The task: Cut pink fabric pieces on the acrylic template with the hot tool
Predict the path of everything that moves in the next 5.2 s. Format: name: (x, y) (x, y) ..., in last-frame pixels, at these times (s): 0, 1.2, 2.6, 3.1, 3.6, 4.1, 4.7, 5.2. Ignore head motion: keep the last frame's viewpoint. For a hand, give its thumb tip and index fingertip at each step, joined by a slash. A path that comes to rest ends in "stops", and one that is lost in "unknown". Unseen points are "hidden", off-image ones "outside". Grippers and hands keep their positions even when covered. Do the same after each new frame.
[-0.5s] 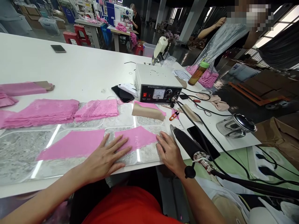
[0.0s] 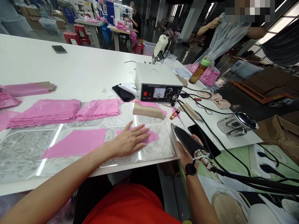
black-handled hot cutting tool: hidden (212, 134) (188, 141) (158, 147) (151, 149) (150, 149) (123, 151) (119, 151)
left hand: (146, 145)/(151, 135) (148, 148)/(152, 139) (107, 156)/(124, 148) (108, 157)/(124, 152) (111, 157)/(124, 153) (88, 151)/(101, 144) (80, 165)/(92, 154) (78, 164)/(89, 156)

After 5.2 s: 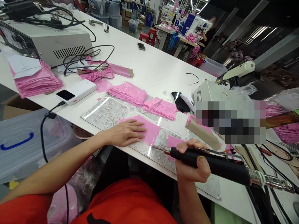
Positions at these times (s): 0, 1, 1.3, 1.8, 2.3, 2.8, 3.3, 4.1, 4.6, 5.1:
black-handled hot cutting tool: (214, 163) (215, 162) (212, 161) (211, 161) (206, 158) (178, 137) (159, 125) (152, 122) (150, 121) (174, 113)
left hand: (139, 141)/(146, 139) (138, 139)/(142, 140) (138, 140)/(141, 139) (137, 141)/(142, 139) (113, 124)/(126, 124) (113, 123)/(126, 123) (114, 123)/(127, 122) (115, 123)/(128, 121) (115, 123)/(128, 121) (117, 125)/(125, 121)
right hand: (199, 157)/(195, 146) (199, 156)/(196, 145) (196, 155)/(193, 145) (193, 153)/(190, 148) (192, 151)/(188, 142) (165, 132)/(163, 124) (145, 120)/(145, 113) (138, 118)/(140, 112) (137, 117)/(138, 114) (161, 105)/(163, 105)

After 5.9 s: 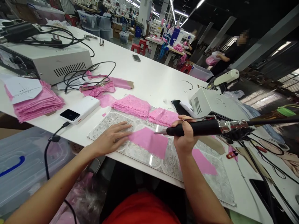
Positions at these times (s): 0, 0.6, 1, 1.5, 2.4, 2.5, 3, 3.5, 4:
black-handled hot cutting tool: (200, 128) (226, 153) (234, 153) (234, 148) (224, 146) (225, 146) (225, 147) (195, 127) (187, 123)
left hand: (127, 138)/(133, 135) (148, 141)/(151, 138) (158, 149)/(163, 145) (160, 153)/(167, 147) (161, 153)/(166, 147) (160, 154)/(165, 148) (154, 149)/(158, 143) (128, 146)/(135, 139) (126, 145)/(132, 141)
right hand: (184, 122)/(185, 121) (206, 147)/(203, 141) (215, 146)/(212, 140) (215, 139)/(214, 135) (207, 136)/(207, 134) (205, 136)/(206, 135) (209, 138)/(208, 136) (181, 120)/(181, 118) (174, 117)/(174, 116)

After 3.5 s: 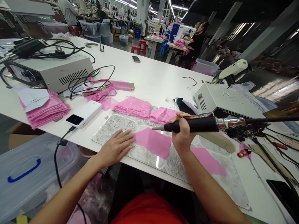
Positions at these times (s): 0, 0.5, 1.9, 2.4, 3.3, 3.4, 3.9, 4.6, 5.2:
black-handled hot cutting tool: (197, 125) (189, 122) (166, 123) (166, 122) (174, 120) (173, 120) (180, 119) (190, 118) (196, 123)
right hand: (182, 118)/(182, 116) (174, 116)/(174, 115) (151, 119)/(152, 119) (151, 118)/(151, 120) (160, 117)/(160, 118) (159, 117)/(160, 118) (166, 115)/(166, 117) (174, 114)/(172, 115) (181, 117)/(180, 119)

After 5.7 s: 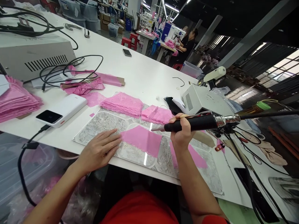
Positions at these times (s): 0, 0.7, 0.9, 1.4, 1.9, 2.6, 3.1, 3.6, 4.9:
black-handled hot cutting tool: (197, 124) (198, 126) (211, 131) (213, 137) (213, 136) (214, 142) (232, 142) (229, 143) (261, 156)
left hand: (116, 146)/(124, 142) (116, 145)/(126, 140) (116, 146)/(126, 141) (117, 146)/(126, 141) (116, 146)/(126, 142) (116, 146)/(125, 143) (115, 147)/(125, 142) (159, 179)/(171, 175) (173, 182)/(182, 170)
right hand: (180, 118)/(179, 120) (184, 121)/(182, 123) (194, 125)/(192, 126) (195, 132)/(193, 132) (195, 132)/(193, 132) (196, 139)/(195, 138) (212, 135)/(209, 135) (212, 136)/(210, 136) (242, 144)/(239, 146)

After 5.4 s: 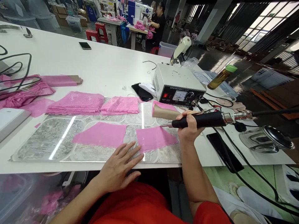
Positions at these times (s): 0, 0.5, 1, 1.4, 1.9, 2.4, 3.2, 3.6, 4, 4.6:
black-handled hot cutting tool: (204, 121) (214, 122) (240, 138) (238, 138) (237, 137) (222, 130) (213, 124) (212, 124) (212, 125) (197, 121)
right hand: (188, 114)/(188, 117) (197, 117)/(195, 118) (219, 131)/(216, 130) (217, 131)/(215, 131) (215, 130)/(214, 130) (203, 124)/(201, 124) (195, 119)/(194, 120) (194, 119)/(194, 121) (194, 120)/(193, 120) (179, 117)/(180, 118)

